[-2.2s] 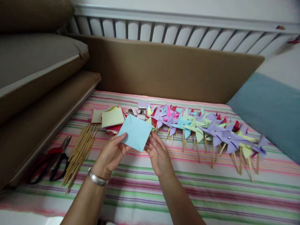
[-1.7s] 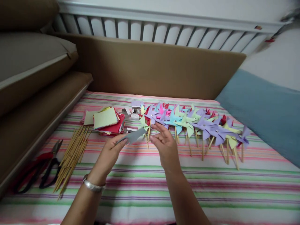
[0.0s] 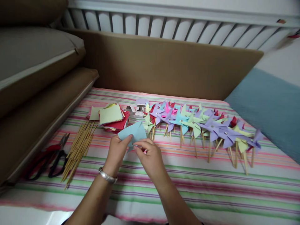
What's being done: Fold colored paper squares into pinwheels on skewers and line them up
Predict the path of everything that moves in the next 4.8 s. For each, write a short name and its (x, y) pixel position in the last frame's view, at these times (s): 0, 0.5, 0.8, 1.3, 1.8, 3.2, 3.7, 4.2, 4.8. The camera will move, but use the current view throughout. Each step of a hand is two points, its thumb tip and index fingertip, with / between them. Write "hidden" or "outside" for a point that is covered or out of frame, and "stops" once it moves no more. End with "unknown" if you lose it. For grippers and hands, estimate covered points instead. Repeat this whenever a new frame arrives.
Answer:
light blue paper square (pinwheel): (133, 133) (136, 136) (138, 135) (137, 139) (142, 141) (140, 141) (137, 135) (137, 137) (137, 138)
left hand: (133, 135)/(134, 133) (139, 137)/(138, 135) (142, 141)/(140, 135) (139, 141)/(136, 132) (143, 143)/(140, 138) (141, 142)/(140, 141) (137, 139)/(137, 137) (140, 143)/(140, 142) (140, 144)/(140, 143)
right hand: (136, 146)/(132, 145) (140, 141)/(139, 144) (142, 141)/(142, 143) (146, 139)/(150, 128) (144, 141)/(148, 128) (144, 141)/(147, 127) (142, 142)/(140, 138) (141, 144)/(141, 145) (140, 145)/(141, 147)

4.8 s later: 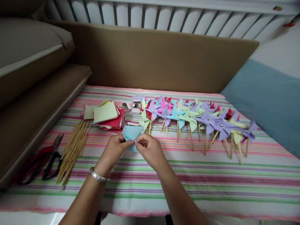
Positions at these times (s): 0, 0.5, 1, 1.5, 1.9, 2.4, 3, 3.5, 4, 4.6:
light blue paper square (pinwheel): (133, 135) (133, 135) (131, 134) (133, 134) (133, 135) (136, 137) (140, 138) (136, 138) (120, 132) (129, 133)
left hand: (136, 141)/(136, 140) (135, 141)/(135, 141) (131, 136)/(132, 136) (134, 137)/(134, 135) (138, 139)/(138, 137) (137, 138)/(136, 136) (135, 136)/(135, 136) (135, 138)/(135, 137) (120, 132)/(118, 130) (130, 138)/(130, 136)
right hand: (136, 143)/(137, 144) (136, 142)/(139, 145) (141, 136)/(142, 138) (138, 138)/(138, 135) (138, 137)/(139, 137) (141, 135)/(144, 125) (143, 135)/(149, 124) (139, 136)/(145, 124) (132, 145)/(123, 141) (133, 142)/(132, 144)

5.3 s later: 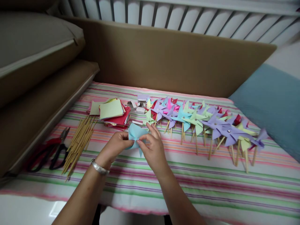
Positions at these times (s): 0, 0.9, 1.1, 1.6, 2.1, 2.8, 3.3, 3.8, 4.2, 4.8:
light blue paper square (pinwheel): (137, 135) (146, 149) (148, 146) (156, 156) (137, 153) (135, 128) (140, 130) (148, 138) (148, 138) (151, 148)
left hand: (138, 142)/(137, 143) (142, 153)/(141, 155) (144, 147)/(144, 140) (161, 165)/(157, 157) (137, 156)/(134, 151) (134, 126)/(133, 125) (141, 130)/(140, 128) (150, 140)/(150, 138) (149, 141)/(149, 142) (149, 150)/(149, 151)
right hand: (139, 139)/(139, 141) (145, 150)/(142, 129) (146, 145)/(147, 125) (158, 153)/(167, 128) (158, 152)/(160, 129) (146, 143)/(140, 140) (150, 141)/(147, 143) (152, 139)/(149, 140) (152, 138)/(150, 140) (154, 146)/(151, 131)

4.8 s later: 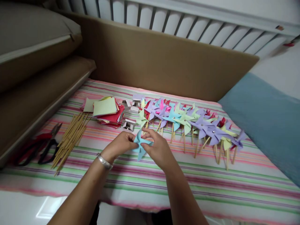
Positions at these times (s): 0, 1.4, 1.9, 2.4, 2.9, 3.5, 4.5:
light blue paper square (pinwheel): (141, 144) (126, 127) (126, 128) (130, 130) (135, 133) (136, 134) (140, 133)
left hand: (138, 147)/(138, 148) (127, 124)/(127, 123) (127, 125)/(127, 124) (132, 131)/(132, 130) (137, 134)/(135, 135) (137, 136)/(134, 139) (140, 135)/(140, 133)
right hand: (144, 143)/(141, 129) (142, 136)/(139, 131) (136, 141)/(132, 136) (137, 138)/(134, 138) (139, 137)/(137, 138) (140, 137)/(139, 138) (139, 136)/(145, 125)

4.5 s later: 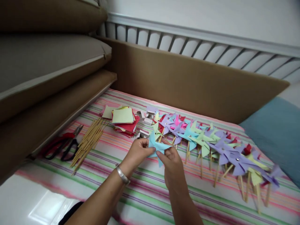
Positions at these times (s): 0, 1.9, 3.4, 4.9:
light blue paper square (pinwheel): (157, 146) (106, 120) (114, 126) (119, 130)
left hand: (158, 149)/(158, 147) (108, 122)/(106, 121) (115, 127)/(114, 123) (120, 130)/(121, 127)
right hand: (157, 150)/(162, 139) (142, 136)/(142, 135) (146, 157)/(141, 157) (142, 164)/(138, 166)

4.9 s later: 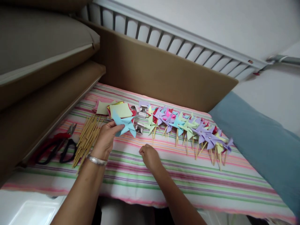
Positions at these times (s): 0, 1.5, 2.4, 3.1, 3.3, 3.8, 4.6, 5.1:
light blue paper square (pinwheel): (125, 124) (156, 131) stops
left hand: (127, 124)/(126, 121) (160, 133)/(159, 129) (162, 134)/(161, 134) (163, 136)/(160, 134) (162, 136)/(158, 135) (162, 136)/(158, 136) (162, 135)/(159, 133) (163, 135)/(161, 132)
right hand: (143, 153)/(140, 155) (161, 135)/(158, 134) (161, 135)/(161, 136) (160, 136)/(161, 137) (159, 135)/(160, 137) (159, 135)/(160, 137) (159, 135)/(161, 135) (169, 133)/(168, 132)

